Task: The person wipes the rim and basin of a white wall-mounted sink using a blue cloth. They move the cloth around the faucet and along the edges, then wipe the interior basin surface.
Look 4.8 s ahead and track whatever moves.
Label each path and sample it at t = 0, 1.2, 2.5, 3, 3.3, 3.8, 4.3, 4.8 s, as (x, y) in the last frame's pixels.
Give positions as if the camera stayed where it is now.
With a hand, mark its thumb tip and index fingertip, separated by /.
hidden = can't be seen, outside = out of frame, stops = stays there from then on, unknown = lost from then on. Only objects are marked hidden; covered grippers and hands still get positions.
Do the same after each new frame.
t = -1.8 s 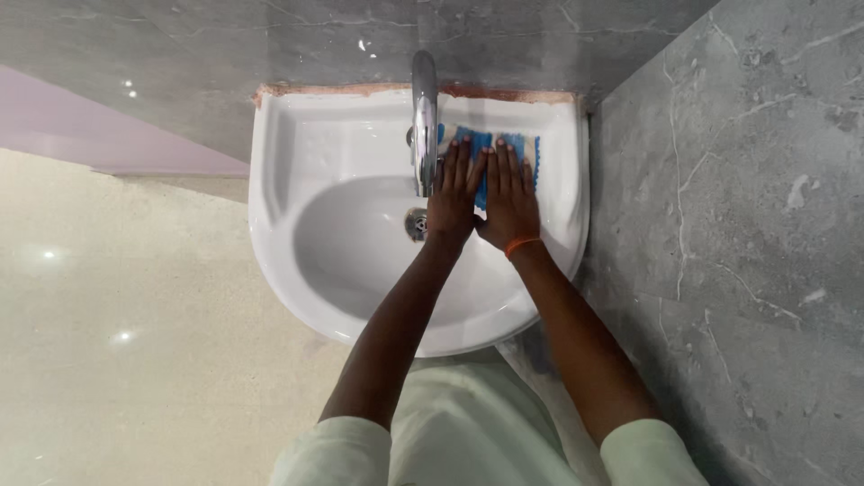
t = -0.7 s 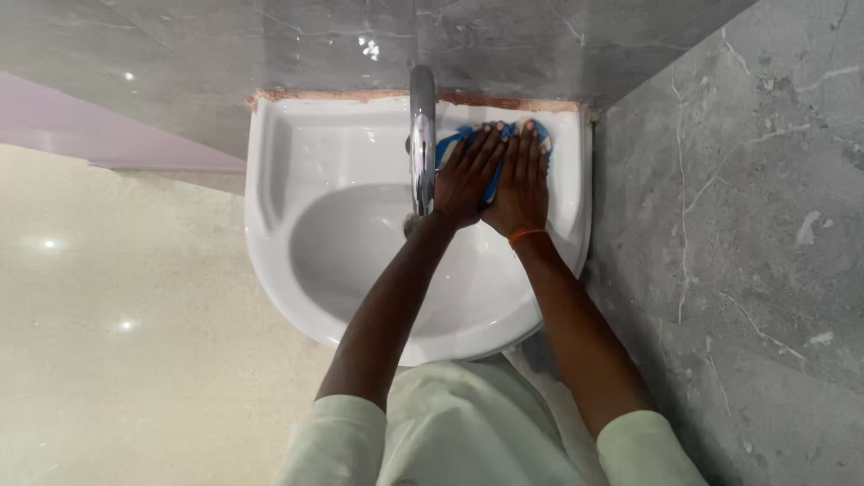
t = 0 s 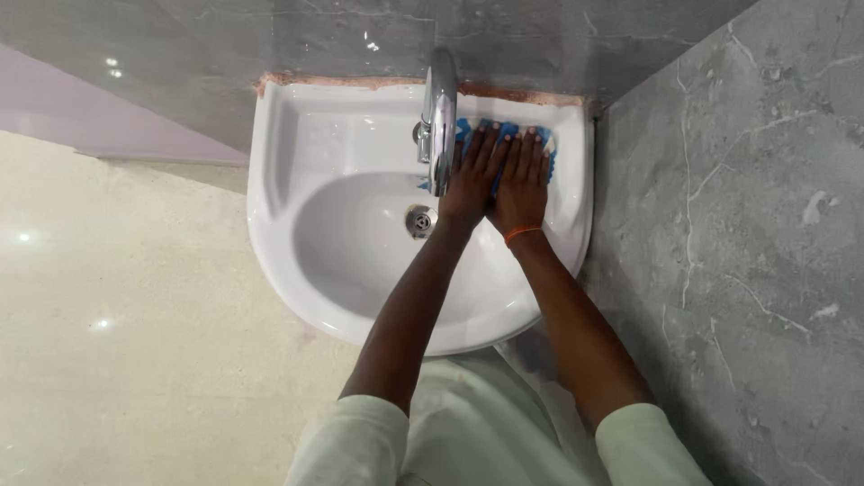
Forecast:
blue and white striped cloth: (497, 159) (480, 165) (362, 178) (411, 183) (459, 189) (499, 188) (466, 187) (366, 182)
left hand: (497, 182)/(505, 135) (462, 183)/(483, 151) (357, 199)/(346, 163) (408, 188)/(415, 168) (442, 208)/(453, 186) (493, 193)/(505, 180) (452, 201)/(462, 181) (363, 196)/(352, 171)
right hand: (480, 185)/(518, 134) (469, 189)/(500, 142) (368, 185)/(354, 160) (418, 196)/(423, 170) (455, 192)/(475, 169) (487, 195)/(516, 181) (453, 193)/(474, 169) (369, 187)/(359, 169)

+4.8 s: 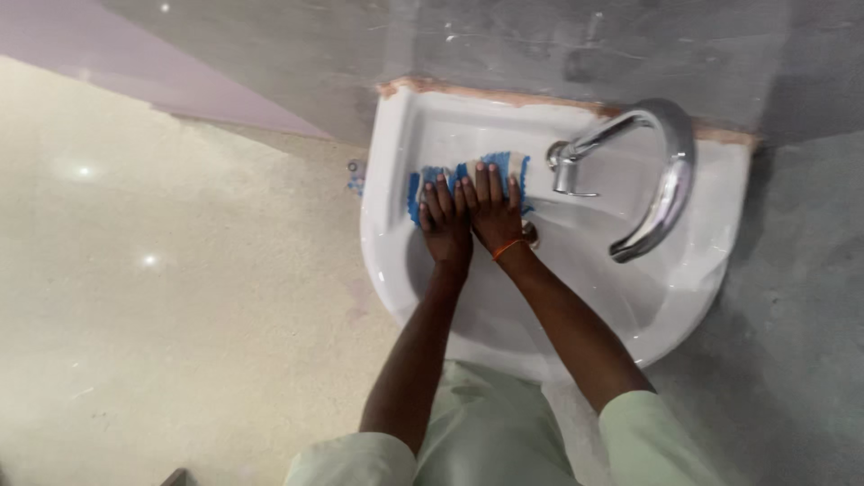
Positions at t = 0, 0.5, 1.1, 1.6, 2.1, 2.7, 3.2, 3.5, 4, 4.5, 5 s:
blue and white striped cloth: (468, 189) (451, 198) (505, 196) (607, 218) (642, 228) (667, 218) (687, 220) (691, 199) (687, 221) (685, 232) (692, 210)
left hand: (460, 202)/(459, 178) (445, 214)/(433, 189) (487, 206)/(510, 190) (566, 202)/(602, 199) (630, 248)/(664, 228) (668, 260)/(703, 211) (724, 241)/(736, 204) (736, 201)/(744, 163) (729, 240)/(722, 197) (725, 263)/(732, 219) (732, 232)/(740, 184)
right hand: (469, 194)/(465, 176) (451, 199)/(440, 182) (501, 208)/(518, 191) (608, 218)/(641, 212) (616, 244)/(682, 238) (673, 251)/(737, 214) (728, 229)/(747, 200) (737, 188)/(760, 155) (734, 220)/(761, 179) (732, 231)/(756, 194) (727, 209)/(754, 169)

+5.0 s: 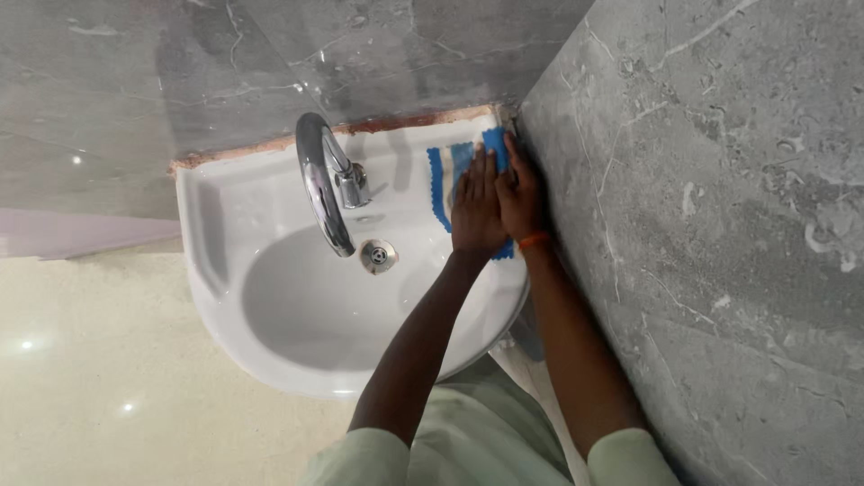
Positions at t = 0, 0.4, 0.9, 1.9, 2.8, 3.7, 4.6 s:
blue and white striped cloth: (473, 186) (471, 192) (474, 193) (475, 200) (476, 215) (489, 282) (481, 225)
left hand: (509, 193)/(493, 153) (503, 198)/(489, 158) (507, 195)/(493, 159) (506, 209)/(493, 172) (511, 232)/(493, 191) (497, 308)/(490, 267) (504, 236)/(499, 195)
right hand: (502, 176)/(507, 135) (499, 186)/(508, 147) (500, 189)/(509, 152) (502, 196)/(512, 159) (502, 216)/(519, 172) (495, 292)/(517, 258) (499, 206)/(521, 180)

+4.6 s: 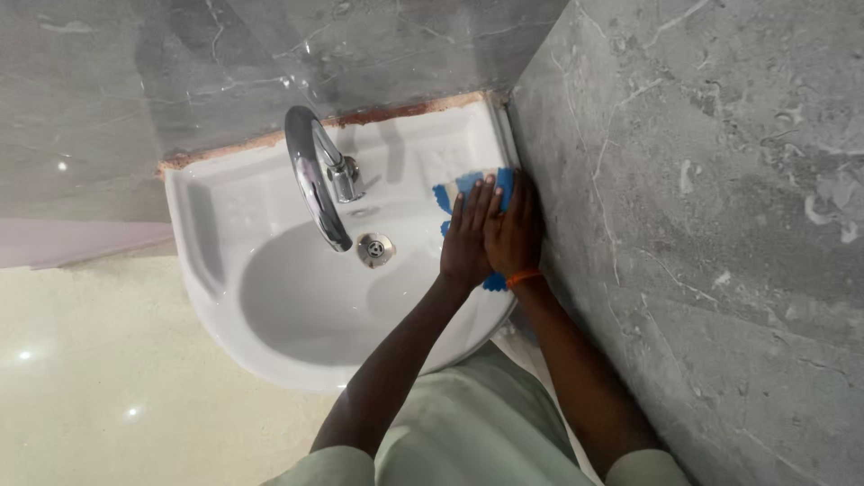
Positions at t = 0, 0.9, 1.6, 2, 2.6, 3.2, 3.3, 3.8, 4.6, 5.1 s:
blue and white striped cloth: (478, 220) (488, 274) (480, 297) (469, 313) (438, 326) (412, 335) (406, 337) (359, 343) (316, 343) (303, 338)
left hand: (503, 230)/(495, 189) (494, 303)/(481, 251) (515, 320)/(487, 278) (484, 348)/(464, 303) (444, 359)/(429, 315) (416, 365)/(412, 332) (407, 365)/(408, 337) (353, 368)/(359, 342) (305, 358)/(317, 335) (290, 351)/(306, 330)
right hand: (496, 200)/(517, 172) (482, 272)/(522, 241) (469, 291)/(466, 279) (450, 314)/(450, 298) (435, 362)/(418, 315) (406, 370)/(401, 323) (399, 374)/(396, 326) (354, 376)/(353, 328) (313, 372)/(314, 327) (294, 364)/(299, 320)

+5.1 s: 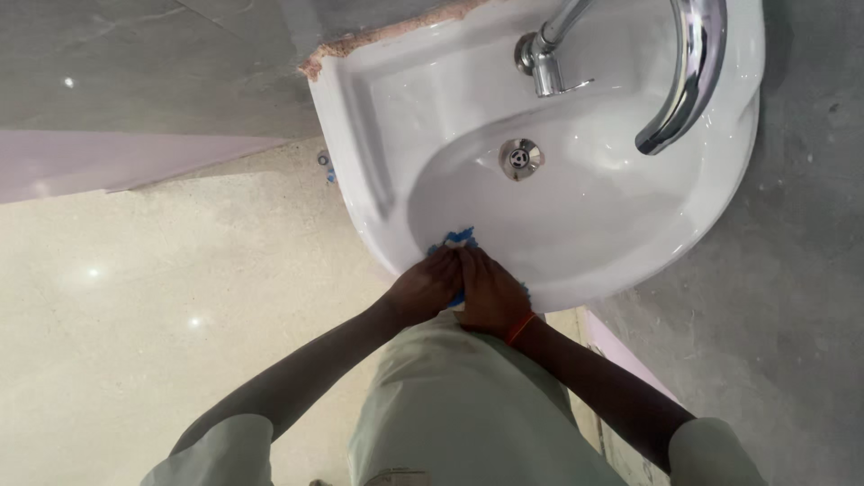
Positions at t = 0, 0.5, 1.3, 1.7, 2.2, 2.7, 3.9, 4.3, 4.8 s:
blue and white striped cloth: (460, 270) (433, 259) (430, 254) (462, 264) (516, 263) (595, 251) (648, 217) (585, 259) (522, 292)
left hand: (442, 286)/(459, 262) (422, 271)/(441, 244) (423, 271)/(437, 241) (456, 291)/(462, 261) (517, 305)/(516, 260) (609, 302)/(597, 262) (699, 269)/(649, 200) (600, 301)/(584, 262) (520, 304)/(522, 279)
right hand: (457, 299)/(460, 248) (418, 294)/(440, 232) (426, 296)/(449, 227) (461, 307)/(472, 248) (534, 316)/(525, 247) (632, 301)/(593, 236) (726, 256)/(641, 207) (631, 308)/(576, 242) (530, 321)/(518, 261)

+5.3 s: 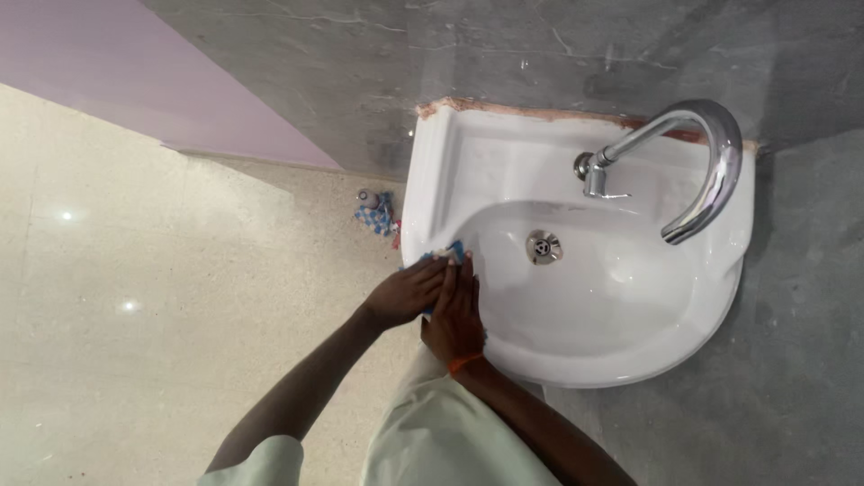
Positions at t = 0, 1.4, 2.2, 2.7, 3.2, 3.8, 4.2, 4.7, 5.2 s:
blue and white striped cloth: (440, 277) (435, 251) (428, 210) (427, 148) (435, 147) (436, 177) (469, 179) (498, 188) (552, 192)
left hand: (438, 298)/(454, 272) (401, 291)/(413, 244) (428, 231)/(427, 200) (416, 158)/(424, 131) (422, 152)/(428, 122) (458, 196)/(451, 159) (505, 204)/(504, 170) (537, 233)/(544, 187) (592, 246)/(600, 198)
right hand: (428, 316)/(454, 262) (434, 270)/(438, 236) (428, 229)/(443, 190) (423, 155)/(450, 123) (423, 148)/(452, 113) (456, 193)/(459, 151) (507, 203)/(517, 162) (544, 229)/(559, 185) (591, 241)/(618, 193)

